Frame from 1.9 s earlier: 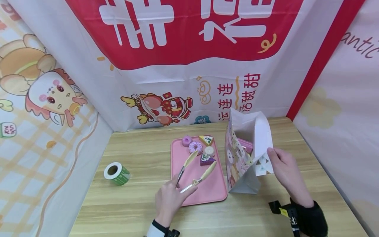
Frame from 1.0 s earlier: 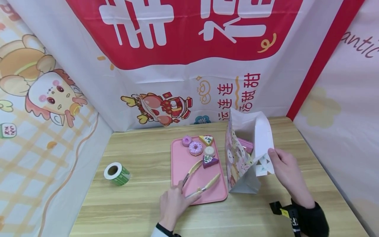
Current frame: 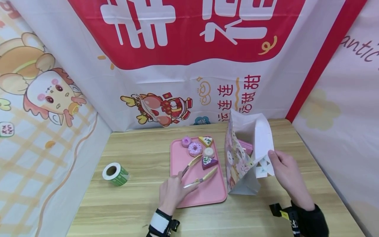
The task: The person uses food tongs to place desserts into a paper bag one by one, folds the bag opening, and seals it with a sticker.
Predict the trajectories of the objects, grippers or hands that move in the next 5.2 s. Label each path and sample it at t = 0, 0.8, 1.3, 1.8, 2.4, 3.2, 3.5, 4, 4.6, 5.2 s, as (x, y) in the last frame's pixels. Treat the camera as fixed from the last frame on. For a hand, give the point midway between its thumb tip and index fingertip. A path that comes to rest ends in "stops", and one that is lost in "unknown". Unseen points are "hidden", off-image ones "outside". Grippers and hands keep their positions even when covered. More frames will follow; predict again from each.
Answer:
metal tongs with cream tips: (193, 176) (192, 176) (190, 174) (186, 172) (186, 164) (216, 143) (225, 137) (226, 133) (211, 135) (184, 156)
purple cake slice: (208, 162) (209, 163) (207, 160) (204, 156) (206, 142) (243, 122) (250, 120) (252, 119) (245, 136) (245, 136)
left hand: (188, 179) (186, 182) (184, 183) (182, 180) (182, 174) (209, 150) (214, 147) (218, 137) (203, 143) (180, 162)

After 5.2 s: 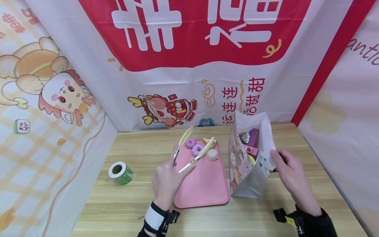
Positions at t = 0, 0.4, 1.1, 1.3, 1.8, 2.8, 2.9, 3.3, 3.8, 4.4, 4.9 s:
metal tongs with cream tips: (187, 156) (185, 161) (188, 164) (188, 165) (188, 164) (188, 165) (188, 165) (184, 162) (187, 158) (191, 153) (209, 142)
large sprinkled lilac donut: (198, 149) (198, 149) (198, 149) (198, 149) (198, 150) (197, 152) (197, 152) (195, 148) (199, 140) (207, 131) (228, 121)
left hand: (184, 162) (182, 167) (184, 169) (184, 170) (184, 170) (184, 171) (184, 172) (181, 169) (183, 164) (189, 165) (205, 154)

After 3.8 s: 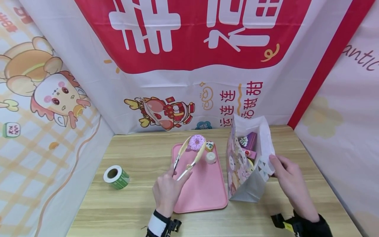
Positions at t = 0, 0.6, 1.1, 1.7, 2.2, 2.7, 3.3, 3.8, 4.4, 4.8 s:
metal tongs with cream tips: (185, 162) (190, 156) (208, 146) (227, 143) (226, 143) (210, 145) (181, 154) (177, 158) stops
large sprinkled lilac donut: (197, 143) (206, 134) (228, 124) (248, 126) (247, 152) hidden hidden hidden hidden hidden
left hand: (181, 168) (188, 169) (204, 158) (220, 154) (218, 156) (205, 157) (180, 165) (176, 168) stops

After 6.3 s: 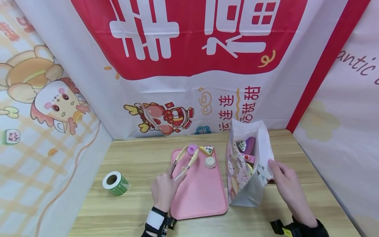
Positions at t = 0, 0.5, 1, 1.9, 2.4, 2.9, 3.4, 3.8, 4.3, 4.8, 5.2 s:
metal tongs with cream tips: (181, 166) (180, 171) (181, 171) (219, 150) (223, 147) (214, 148) (192, 167) (194, 172) (196, 174) stops
small purple donut: (192, 150) (194, 151) (196, 149) (244, 130) (251, 159) stops
left hand: (178, 175) (178, 183) (178, 182) (213, 160) (218, 159) (210, 160) (190, 174) (191, 180) (193, 180) stops

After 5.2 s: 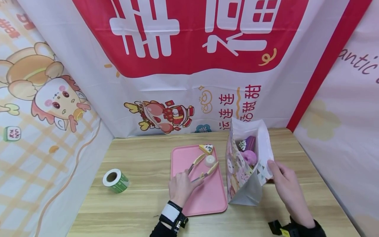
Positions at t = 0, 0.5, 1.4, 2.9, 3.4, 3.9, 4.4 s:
metal tongs with cream tips: (197, 171) (197, 172) (195, 172) (200, 156) (210, 149) (221, 145) (221, 143)
round white pastry: (210, 160) (210, 160) (208, 159) (221, 134) (232, 128) (243, 126) (238, 143)
left hand: (193, 179) (193, 179) (192, 179) (196, 168) (205, 160) (214, 156) (215, 154)

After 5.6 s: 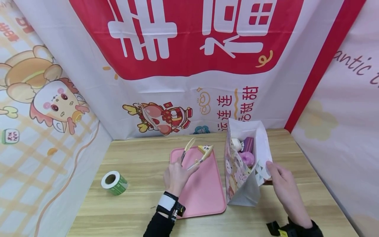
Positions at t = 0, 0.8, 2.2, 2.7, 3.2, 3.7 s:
metal tongs with cream tips: (191, 159) (194, 161) (188, 156) (186, 154) (190, 147) (202, 142)
yellow cake slice: (205, 149) (205, 149) (202, 142) (204, 136) (212, 130) (227, 122)
left hand: (188, 162) (189, 167) (185, 164) (183, 164) (186, 161) (196, 155)

